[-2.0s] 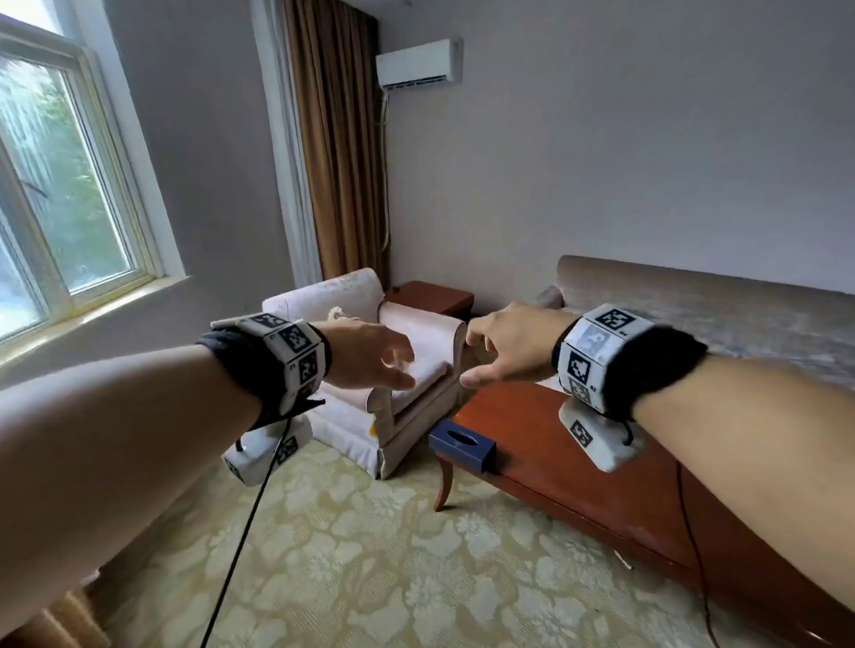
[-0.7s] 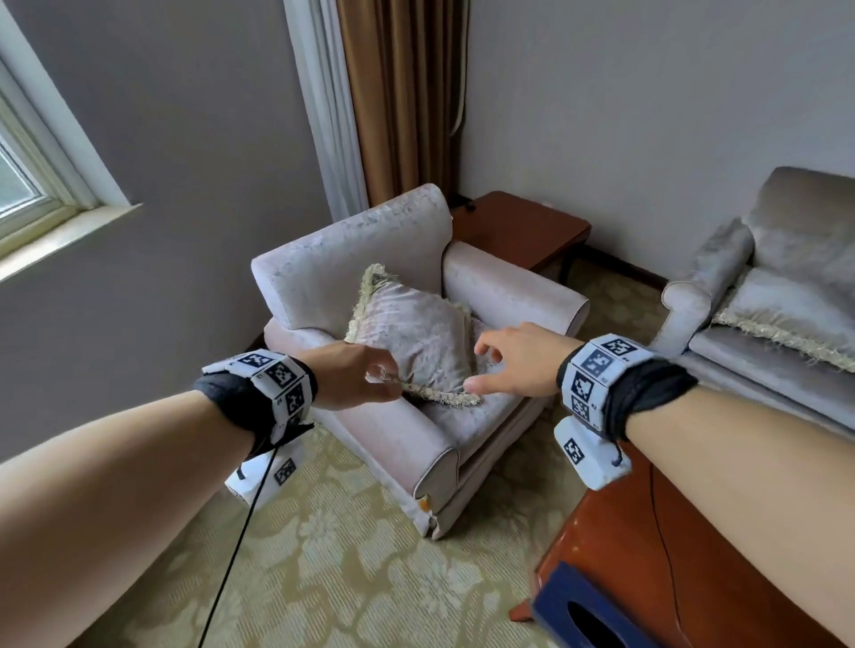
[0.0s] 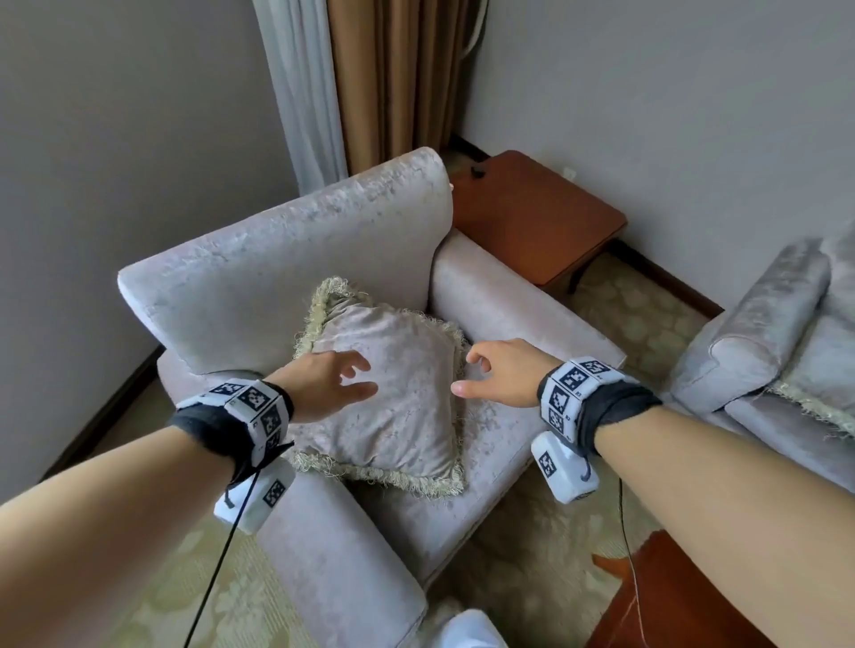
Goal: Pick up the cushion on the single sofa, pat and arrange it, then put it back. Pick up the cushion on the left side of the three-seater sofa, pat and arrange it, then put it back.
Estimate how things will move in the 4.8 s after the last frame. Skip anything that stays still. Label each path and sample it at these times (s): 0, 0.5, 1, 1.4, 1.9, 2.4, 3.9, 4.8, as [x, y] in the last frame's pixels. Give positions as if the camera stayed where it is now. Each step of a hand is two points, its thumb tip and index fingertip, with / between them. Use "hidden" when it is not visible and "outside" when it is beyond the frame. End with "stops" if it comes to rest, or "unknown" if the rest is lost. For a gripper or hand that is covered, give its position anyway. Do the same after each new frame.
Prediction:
grey-pink velvet fringed cushion: [383, 394] [383, 394] [383, 394] [376, 376] [395, 355] [377, 277] [386, 275] [386, 275]
left hand: [378, 385]/[370, 370] [371, 341]/[352, 350] [349, 351]/[322, 344] [362, 359]/[325, 330] [381, 350]/[340, 324] [373, 321]/[321, 307] [357, 318]/[329, 314] [644, 236]/[635, 224]
right hand: [451, 384]/[468, 360] [437, 335]/[444, 329] [421, 360]/[439, 347] [426, 369]/[444, 358] [443, 348]/[458, 325] [430, 270]/[440, 242] [436, 277]/[439, 258] [651, 249]/[648, 237]

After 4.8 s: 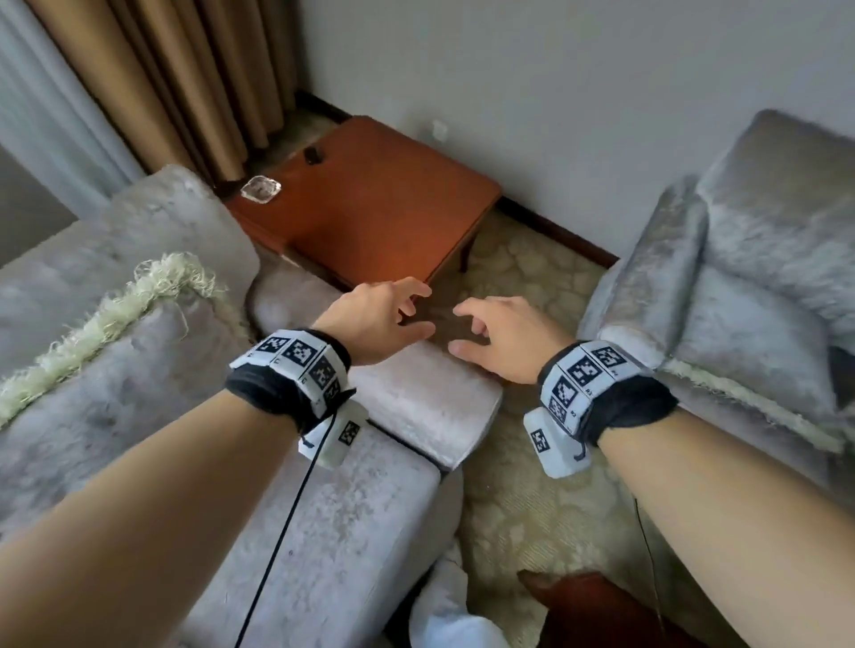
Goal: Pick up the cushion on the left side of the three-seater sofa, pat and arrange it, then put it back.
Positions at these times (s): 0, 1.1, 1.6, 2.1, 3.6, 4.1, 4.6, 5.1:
grey-pink velvet fringed cushion: [755, 358] [755, 358] [755, 358] [755, 358] [841, 255] [833, 255] [821, 258] [821, 258]
left hand: [436, 325]/[431, 293] outside outside [798, 268]/[783, 270] [809, 242]/[773, 217] [800, 246]/[755, 223] [817, 233]/[805, 219] outside
right hand: [449, 344]/[453, 309] outside outside outside/[854, 316] outside outside outside outside

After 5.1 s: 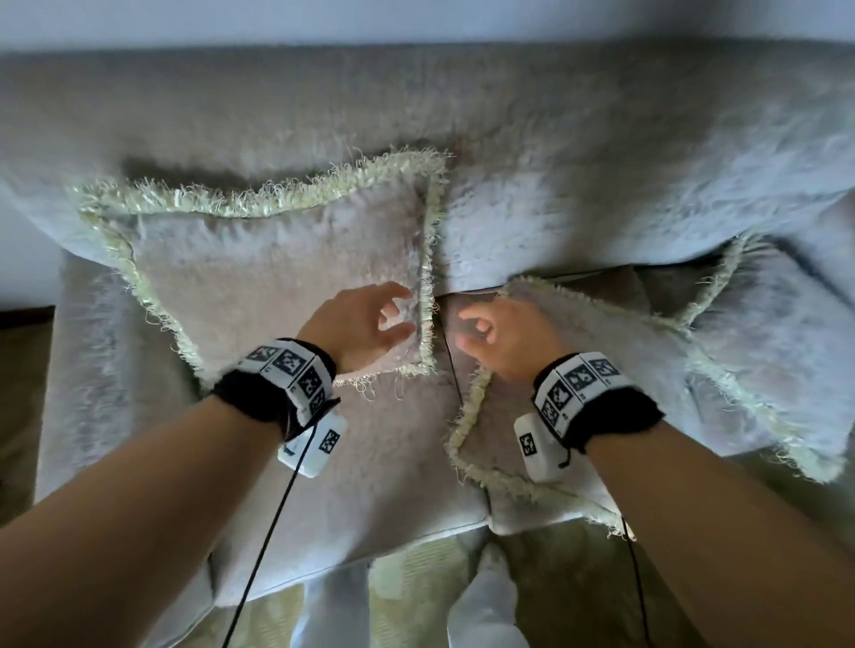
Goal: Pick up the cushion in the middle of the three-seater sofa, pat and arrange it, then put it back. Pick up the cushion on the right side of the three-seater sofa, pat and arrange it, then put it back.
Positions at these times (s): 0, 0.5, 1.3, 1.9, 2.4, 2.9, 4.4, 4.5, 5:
grey-pink velvet fringed cushion: [588, 387] [588, 387] [588, 387] [589, 386] [598, 264] [578, 249] [651, 301] stops
left hand: [416, 326]/[412, 293] [661, 425]/[652, 390] [597, 325]/[575, 316] [567, 336]/[527, 312] [553, 286]/[508, 254] [558, 263]/[499, 253] [835, 310]/[813, 294] outside/[844, 308] outside
right hand: [457, 337]/[459, 314] [718, 425]/[696, 389] [683, 350]/[691, 341] [659, 362]/[685, 353] [690, 264]/[719, 235] [672, 236]/[689, 214] outside outside outside

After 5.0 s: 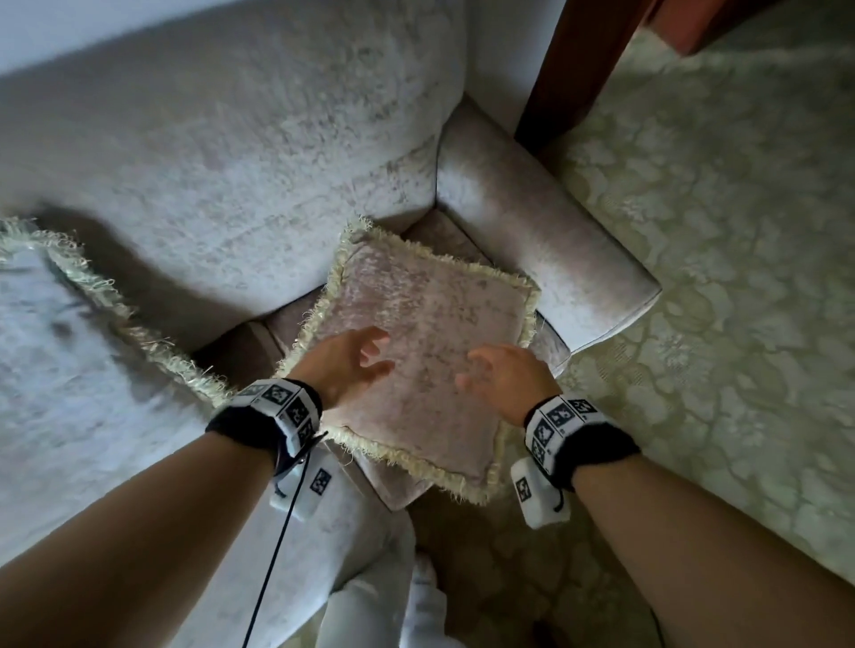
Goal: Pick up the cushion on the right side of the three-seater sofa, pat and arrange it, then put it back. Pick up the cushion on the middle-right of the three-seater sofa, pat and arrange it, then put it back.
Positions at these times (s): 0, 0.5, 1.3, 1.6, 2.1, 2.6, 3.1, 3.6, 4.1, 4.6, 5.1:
grey-pink velvet fringed cushion: [417, 354] [417, 354] [422, 346] [417, 282] [362, 194] [349, 218] [346, 220] [352, 227] stops
left hand: [394, 365]/[390, 337] [394, 302]/[388, 282] [387, 290]/[360, 249] [358, 258]/[319, 209] [330, 235]/[258, 189] [329, 239]/[266, 236] [329, 236]/[264, 234] [343, 242]/[312, 228] [401, 230]/[376, 209] [420, 236]/[394, 195] [388, 227]/[363, 197]
right hand: [456, 375]/[470, 358] [475, 323]/[506, 314] [471, 303]/[505, 294] [467, 241]/[503, 215] [427, 140]/[454, 103] [415, 174]/[428, 132] [412, 168]/[433, 133] [430, 187]/[430, 177] [459, 199]/[454, 182] [488, 202]/[477, 174] [452, 184]/[446, 162]

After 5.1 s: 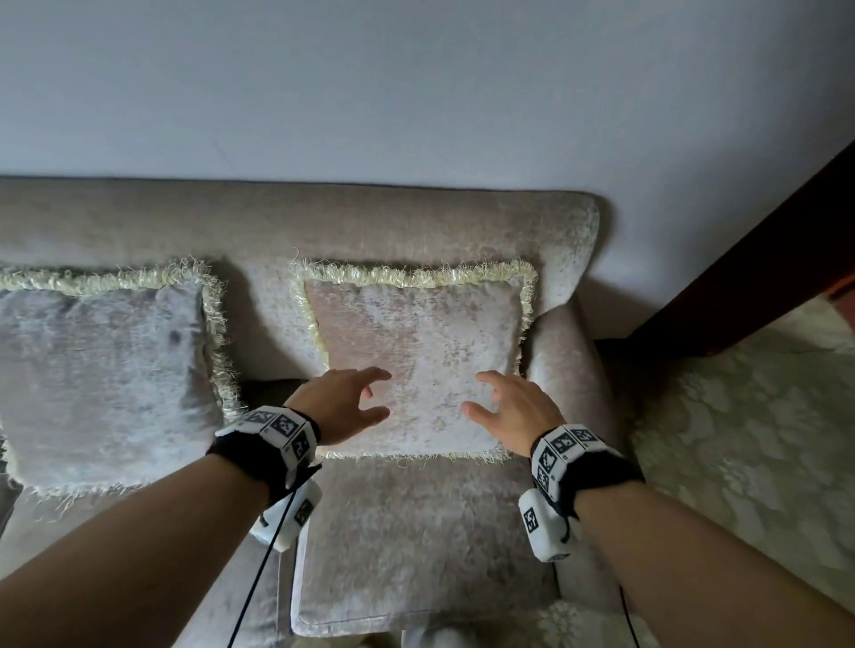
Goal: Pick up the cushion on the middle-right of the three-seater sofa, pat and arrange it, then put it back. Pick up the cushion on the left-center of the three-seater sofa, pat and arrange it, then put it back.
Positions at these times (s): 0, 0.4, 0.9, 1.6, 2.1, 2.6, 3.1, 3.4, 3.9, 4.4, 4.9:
grey-pink velvet fringed cushion: [417, 361] [417, 361] [408, 349] [416, 336] [411, 312] [412, 313] [414, 312] [419, 327] stops
left hand: [391, 408]/[393, 371] [395, 385]/[387, 359] [374, 371]/[336, 333] [367, 358]/[315, 349] [337, 363]/[324, 363] [337, 372]/[334, 369] [336, 366]/[323, 376] [356, 352]/[348, 350] [274, 397]/[259, 379] outside outside
right hand: [463, 402]/[478, 375] [471, 375]/[485, 342] [469, 357]/[500, 327] [468, 332]/[500, 298] [439, 296]/[452, 251] [437, 299]/[447, 252] [457, 301]/[465, 273] [439, 346]/[445, 333] [333, 381]/[337, 357] [76, 520]/[106, 481] outside

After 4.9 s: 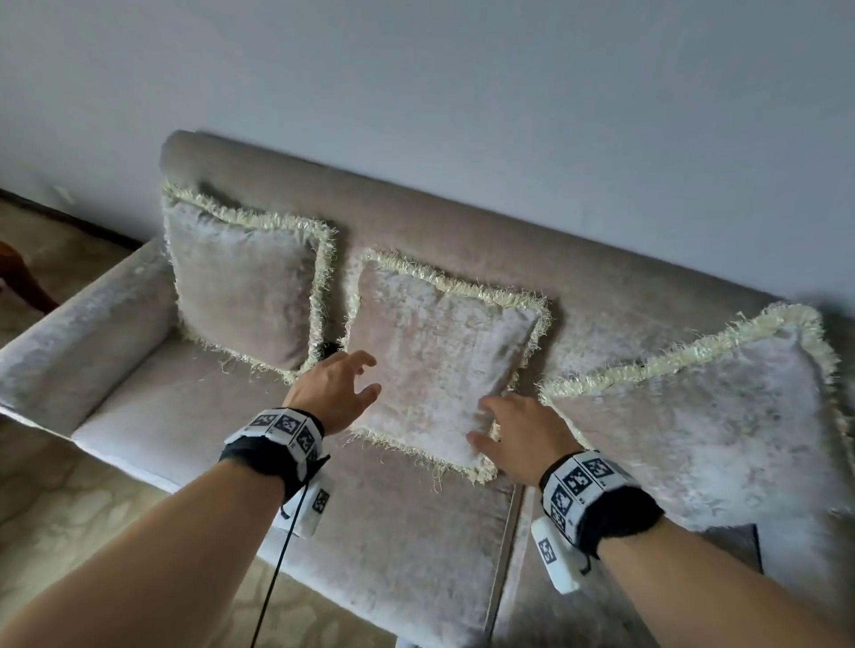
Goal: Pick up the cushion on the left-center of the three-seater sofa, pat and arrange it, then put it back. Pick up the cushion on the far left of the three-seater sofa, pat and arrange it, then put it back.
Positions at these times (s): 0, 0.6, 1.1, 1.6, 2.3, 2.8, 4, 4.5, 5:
grey-pink velvet fringed cushion: [434, 363] [434, 363] [434, 363] [430, 350] [435, 330] [426, 313] [430, 327] stops
left hand: [380, 384]/[373, 363] [394, 335]/[395, 320] [367, 328]/[370, 312] [380, 346]/[372, 305] [359, 311]/[355, 312] [344, 318]/[350, 339] [310, 315]/[311, 309] [185, 286]/[195, 276] [109, 264]/[121, 262]
right hand: [466, 430]/[479, 401] [481, 388]/[497, 370] [430, 372]/[459, 359] [452, 373]/[495, 362] [459, 334]/[493, 306] [442, 308]/[474, 276] [357, 336]/[381, 326] [234, 318]/[267, 305] [132, 282]/[178, 272]

